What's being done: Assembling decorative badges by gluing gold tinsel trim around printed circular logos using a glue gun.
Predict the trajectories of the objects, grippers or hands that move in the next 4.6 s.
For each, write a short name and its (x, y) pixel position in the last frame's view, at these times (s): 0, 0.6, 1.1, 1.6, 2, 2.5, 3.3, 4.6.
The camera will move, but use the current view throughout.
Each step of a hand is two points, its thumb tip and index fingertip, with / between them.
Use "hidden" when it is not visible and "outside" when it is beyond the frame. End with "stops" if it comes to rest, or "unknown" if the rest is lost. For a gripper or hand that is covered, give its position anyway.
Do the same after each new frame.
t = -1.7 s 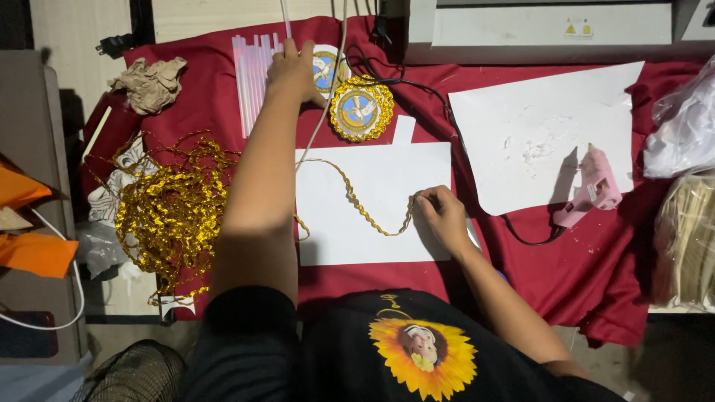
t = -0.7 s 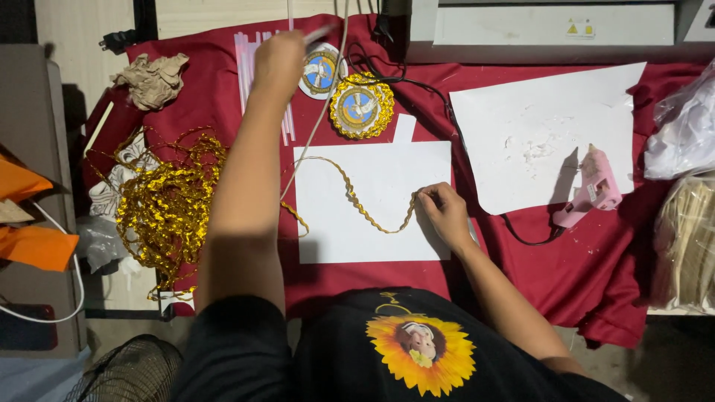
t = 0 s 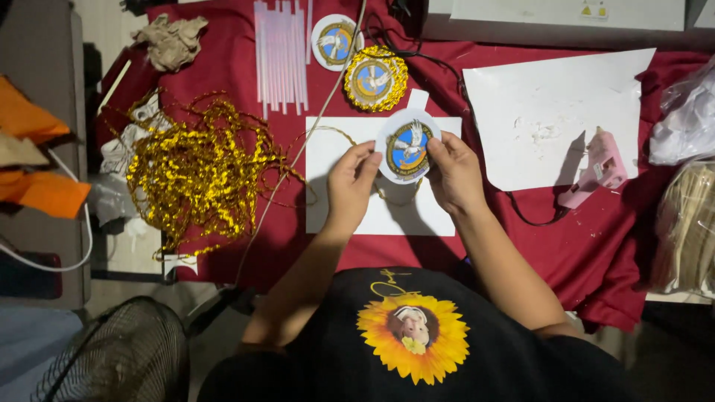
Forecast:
round printed eagle logo: (408, 146) (400, 160) (396, 157) (447, 156) (485, 145) (426, 162) (344, 180) (379, 169)
round printed eagle logo: (408, 146) (399, 155) (360, 111) (330, 57) stops
gold tinsel trim strand: (378, 190) (378, 190) (378, 190) (378, 190) (361, 168) (363, 188) (344, 214) (351, 193)
left hand: (378, 158)/(379, 145) (360, 150)/(368, 150) (334, 115)/(333, 114) (301, 43)/(295, 38) (410, 167)/(412, 162) (364, 172)/(366, 172) (341, 191)/(336, 191) (350, 185)/(353, 181)
right hand: (432, 141)/(423, 135) (437, 159)/(426, 151) (408, 164)/(402, 160) (456, 170)/(451, 157) (507, 159)/(519, 153) (435, 187)/(436, 173) (374, 171)/(365, 174) (400, 184)/(396, 174)

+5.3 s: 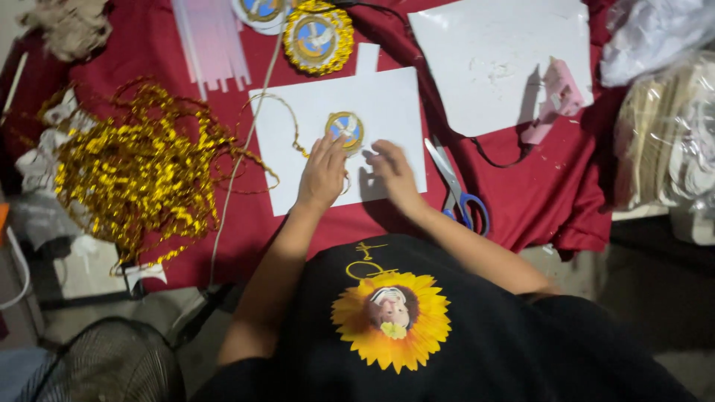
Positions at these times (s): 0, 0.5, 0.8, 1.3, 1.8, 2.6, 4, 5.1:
pink glue gun: (557, 96) (558, 86) (559, 82) (545, 70) (367, 94) (363, 93) (371, 90) (393, 93)
right hand: (377, 159)/(378, 143) (536, 101)/(554, 96) (550, 91)/(553, 90) (549, 88)/(535, 81) (372, 102)/(376, 98) (366, 99)/(377, 104) (376, 95)/(385, 100) (396, 99)/(403, 102)

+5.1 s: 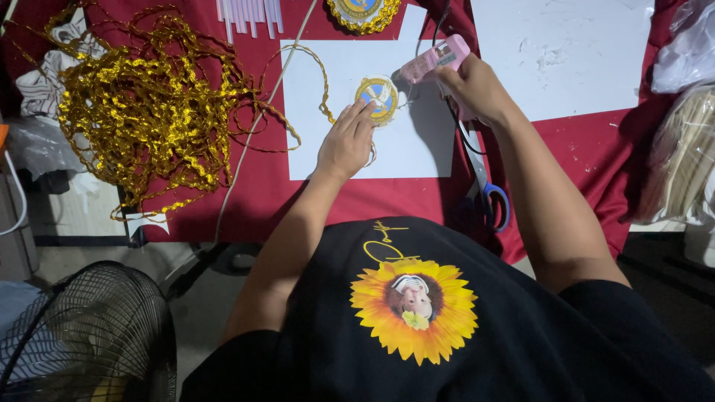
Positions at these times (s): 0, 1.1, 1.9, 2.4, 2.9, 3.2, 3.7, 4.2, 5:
gold tinsel trim strand: (327, 112) (327, 112) (361, 127) (384, 116) (392, 84) (391, 90) (396, 87) stops
pink glue gun: (438, 61) (435, 88) (610, 83) stops
left hand: (372, 129)/(371, 124) (371, 129)/(370, 123) (363, 117)/(367, 110) (384, 126)/(383, 121) (388, 69)/(385, 69) (390, 66)/(387, 71) stops
right hand: (439, 69)/(444, 73) (435, 101)/(449, 88) (627, 107)/(648, 102) (398, 116)/(399, 110) (410, 99)/(409, 100) (407, 100)/(406, 103) (405, 99)/(410, 99) (405, 98)/(413, 97) (405, 102)/(403, 91)

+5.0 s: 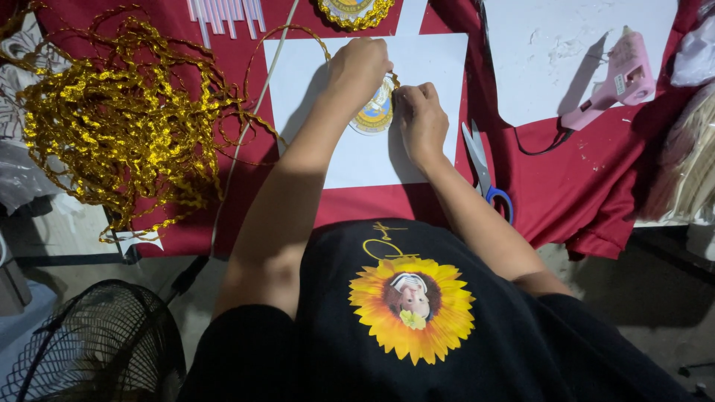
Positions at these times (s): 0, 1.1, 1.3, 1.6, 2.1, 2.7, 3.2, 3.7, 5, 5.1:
gold tinsel trim strand: (394, 80) (389, 80) (388, 81) (384, 78) (381, 76) (376, 78) (375, 77) (371, 77) (365, 81) (365, 81)
left hand: (391, 62)/(380, 62) (383, 66)/(370, 73) (380, 66)/(367, 73) (378, 65)/(365, 68) (379, 61)/(364, 66) (368, 66)/(356, 69) (367, 65)/(354, 65) (367, 67)/(355, 70) (354, 69)/(350, 74) (358, 74)/(351, 75)
right hand: (402, 103)/(400, 91) (403, 105)/(397, 86) (402, 107)/(396, 86) (400, 104)/(396, 87) (402, 108)/(391, 82) (403, 108)/(390, 82) (409, 109)/(394, 83) (396, 98)/(384, 76) (396, 103)/(375, 76) (395, 102)/(375, 76)

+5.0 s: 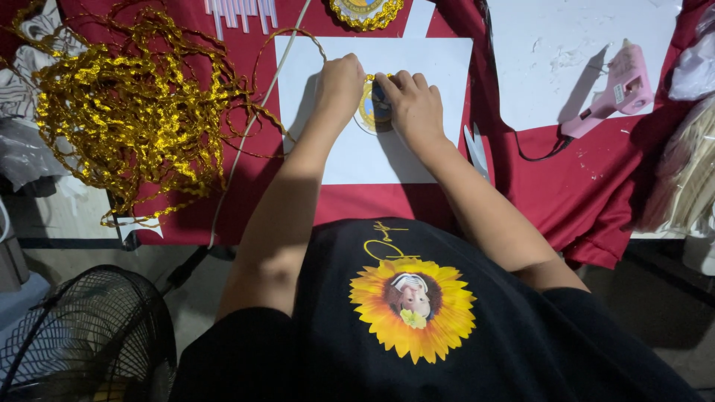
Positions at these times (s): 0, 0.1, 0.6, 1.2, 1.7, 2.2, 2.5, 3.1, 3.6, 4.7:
round printed eagle logo: (377, 105) (377, 105) (376, 104) (378, 103) (377, 103) (375, 102) (384, 101) (396, 106) (405, 101) (386, 117)
gold tinsel trim strand: (370, 78) (370, 78) (367, 78) (368, 78) (367, 79) (364, 80) (365, 78) (376, 88) (379, 91) (352, 97)
left hand: (360, 66)/(355, 71) (363, 71)/(356, 72) (361, 75)/(355, 74) (360, 78)/(352, 76) (360, 79)/(351, 78) (355, 79)/(349, 83) (356, 79)/(350, 81) (369, 93)/(360, 96) (382, 101)/(368, 92) (351, 117)/(351, 116)
right hand: (400, 101)/(380, 73) (399, 100)/(380, 73) (396, 100)/(378, 72) (395, 100)/(374, 74) (393, 102)/(371, 76) (390, 100)/(369, 75) (420, 75)/(424, 73) (455, 60)/(446, 77) (455, 62)/(445, 70) (497, 64)/(494, 54)

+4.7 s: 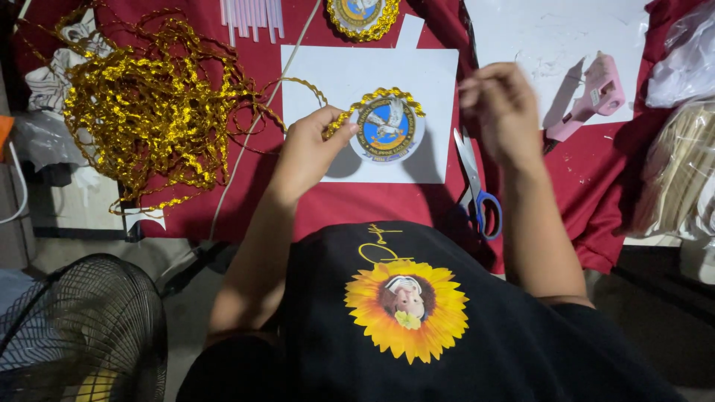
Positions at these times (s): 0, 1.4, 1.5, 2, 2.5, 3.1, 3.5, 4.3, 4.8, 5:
round printed eagle logo: (385, 126) (390, 132) (391, 132) (388, 137) (387, 140) (390, 145) (385, 144) (383, 140) (381, 147) (378, 147)
gold tinsel trim strand: (355, 108) (372, 108) (372, 107) (370, 115) (376, 116) (376, 120) (368, 122) (367, 124) (366, 112) (365, 110)
left hand: (354, 125)/(353, 126) (370, 115)/(368, 113) (367, 115)/(365, 113) (368, 119)/(366, 118) (373, 123)/(371, 120) (374, 125)/(372, 120) (377, 128)/(373, 118) (378, 128)/(371, 98) (378, 118)/(366, 91) (375, 117)/(363, 90)
right hand: (485, 82)/(482, 74) (416, 105)/(418, 84) (434, 89)/(433, 80) (447, 87)/(443, 94) (409, 110)/(412, 93) (414, 103)/(409, 98) (399, 115)/(396, 119) (392, 121)/(389, 118) (391, 117)/(387, 107) (394, 112)/(394, 101)

